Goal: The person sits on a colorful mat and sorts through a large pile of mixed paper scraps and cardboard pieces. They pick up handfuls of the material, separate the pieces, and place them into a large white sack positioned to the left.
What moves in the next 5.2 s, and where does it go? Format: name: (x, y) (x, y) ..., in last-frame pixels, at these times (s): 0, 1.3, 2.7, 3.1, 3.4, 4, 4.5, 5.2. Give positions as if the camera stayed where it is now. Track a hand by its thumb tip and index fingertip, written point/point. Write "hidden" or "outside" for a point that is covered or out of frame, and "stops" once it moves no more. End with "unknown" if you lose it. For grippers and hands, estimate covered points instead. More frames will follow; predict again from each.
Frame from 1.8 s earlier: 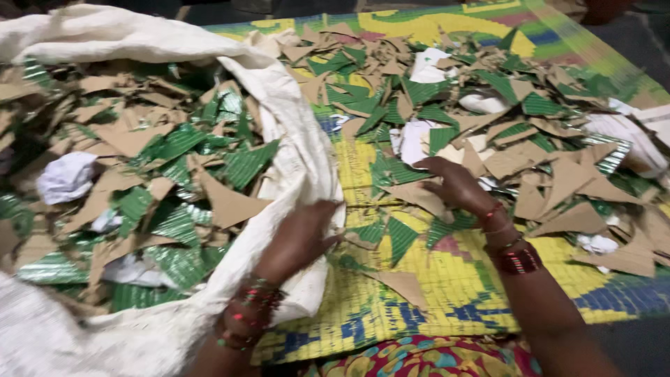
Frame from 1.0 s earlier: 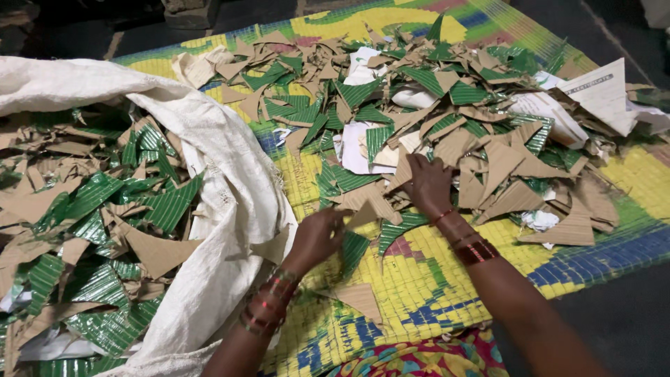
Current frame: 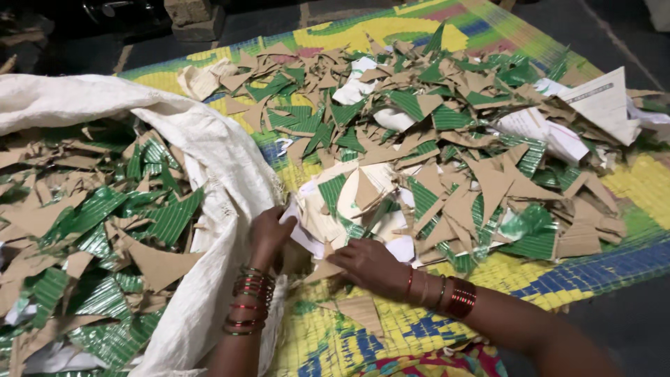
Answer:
bundle of cream papers with green and brown scraps: (348, 205) (357, 207) (387, 165) (170, 140) (38, 250) (43, 239) stops
bundle of white sheets with stamped paper: hidden (223, 302) (223, 302) (223, 302) (223, 302) (341, 223) (361, 215) (379, 206)
left hand: (295, 217)/(284, 205) (332, 241)/(326, 227) (331, 238)/(312, 196) (126, 243)/(44, 227) outside (332, 242)/(305, 208) (353, 215)/(320, 185) (353, 194)/(344, 168)
right hand: (343, 274)/(333, 258) (398, 186)/(413, 150) (420, 146)/(435, 127) (204, 108)/(214, 91) (145, 204)/(163, 177) (422, 188)/(428, 191) (401, 197)/(431, 168) (412, 188)/(428, 153)

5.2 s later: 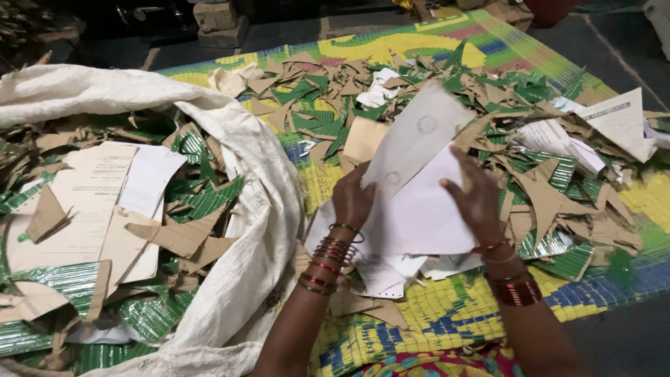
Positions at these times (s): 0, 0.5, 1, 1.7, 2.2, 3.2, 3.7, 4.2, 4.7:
bundle of white sheets with stamped paper: (414, 188) (335, 115) (34, 255) outside (44, 241) outside (92, 272) stops
creased bluish-white paper sheet: hidden hidden (238, 137) (237, 168) (237, 168) (95, 205) (197, 153) (237, 182) (237, 182)
left hand: (377, 186)/(370, 161) (298, 103)/(280, 67) (23, 204)/outside (100, 241)/(80, 206) (230, 198)/(230, 161) (104, 246)/(93, 227) (231, 198)/(201, 167) (378, 225)/(351, 181) (378, 218)/(348, 172)
right hand: (437, 180)/(454, 147) (388, 99)/(421, 45) (156, 176)/(150, 149) (372, 187)/(365, 171) (435, 189)/(432, 172) (447, 186)/(444, 173) (456, 186)/(456, 173) (456, 201)/(466, 184) (447, 195)/(446, 183)

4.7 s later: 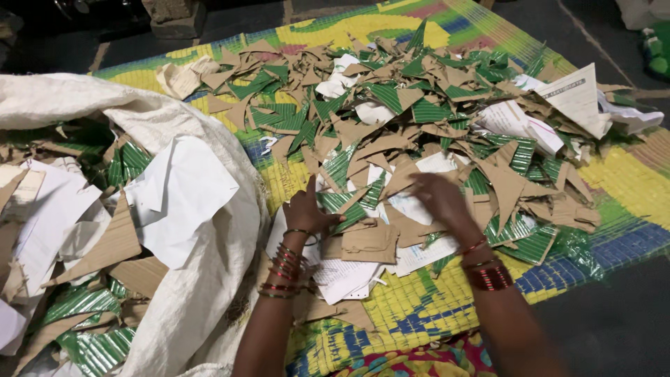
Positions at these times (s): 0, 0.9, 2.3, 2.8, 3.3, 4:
bundle of green and brown cardboard with white paper: (372, 218) (385, 215) (388, 227) (382, 232) (387, 224) (393, 229)
left hand: (343, 221)/(310, 174) (325, 212)/(306, 190) (318, 224)/(308, 194) (359, 259)/(334, 203) (357, 248)/(326, 198) (365, 249)/(347, 198)
right hand: (410, 193)/(410, 181) (441, 181)/(458, 160) (419, 191)/(430, 169) (395, 214)/(402, 183) (412, 209)/(427, 180) (412, 227)/(422, 178)

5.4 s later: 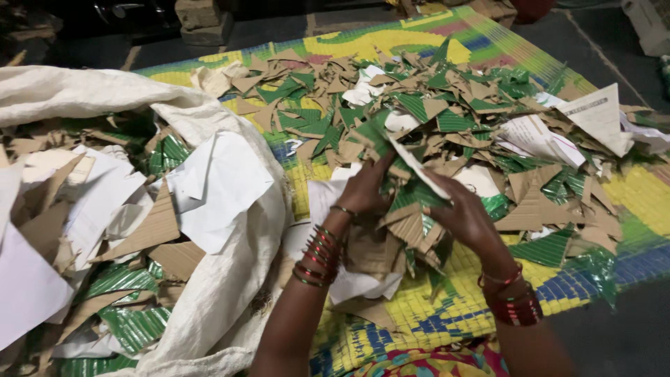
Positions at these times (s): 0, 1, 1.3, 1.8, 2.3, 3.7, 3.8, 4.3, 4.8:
creased bluish-white paper sheet: (220, 188) (220, 188) (220, 188) (220, 188) (222, 184) (168, 165) stops
bundle of green and brown cardboard with white paper: (400, 204) (68, 222) (75, 207) (55, 209) (68, 212) stops
bundle of printed sheets with grey booklet cover: (319, 215) (319, 215) (319, 215) (319, 215) (319, 215) (348, 225) (350, 226) (349, 223) (351, 206)
left hand: (391, 201)/(392, 149) (39, 261)/(0, 216) (102, 199)/(63, 159) (113, 228)/(92, 213) (234, 189)/(210, 142) (328, 216)/(308, 202) (329, 225)/(305, 211) (334, 229)/(316, 199) (332, 210)/(314, 166)
right hand: (423, 207)/(422, 168) (130, 248)/(112, 187) (157, 221)/(133, 197) (305, 206)/(293, 183) (371, 215)/(361, 195) (395, 210)/(397, 191) (401, 214)/(407, 196) (381, 222)/(379, 192) (395, 205)/(388, 172)

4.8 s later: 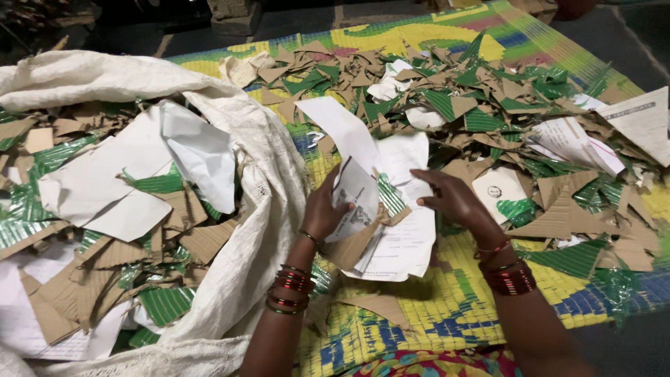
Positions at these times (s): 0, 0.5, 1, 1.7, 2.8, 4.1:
bundle of printed sheets with grey booklet cover: (375, 204) (252, 174) (111, 216) (92, 204) (108, 209) (108, 209)
handful of brown cardboard scraps: hidden hidden (334, 253) (334, 253) (368, 242) (400, 202)
left hand: (354, 207)/(338, 162) (224, 184)/(187, 126) (111, 212)/(39, 175) (173, 211)/(139, 170) (350, 230)/(359, 210) (405, 204)/(381, 174)
right hand: (418, 205)/(412, 172) (301, 161)/(290, 119) (170, 212)/(156, 174) (390, 194)/(385, 175) (394, 255)/(369, 246) (411, 198)/(416, 178)

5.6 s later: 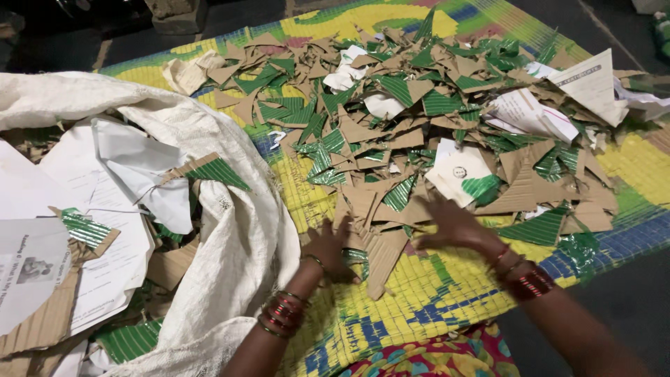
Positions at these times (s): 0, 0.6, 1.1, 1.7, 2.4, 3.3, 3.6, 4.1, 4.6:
creased bluish-white paper sheet: (144, 170) (144, 170) (144, 170) (144, 170) (144, 170) (144, 170) (111, 158) (106, 148) (95, 167)
handful of brown cardboard scraps: (379, 225) (364, 198) (375, 237) (348, 186) (1, 246) outside (11, 262) (11, 262) (64, 245)
left hand: (351, 282)/(343, 219) (358, 218)/(334, 164) (375, 270)/(368, 219) (361, 212)/(350, 174) (20, 250)/outside (65, 236)/(21, 210) (133, 194)/(135, 162) (153, 162)/(157, 158) (68, 224)/(44, 220)
right hand: (419, 247)/(418, 196) (383, 211)/(375, 151) (396, 273)/(377, 221) (363, 213)/(347, 179) (89, 204)/(54, 187) (321, 194)/(307, 180) (342, 197)/(330, 183) (412, 192)/(402, 177) (413, 185)/(403, 168)

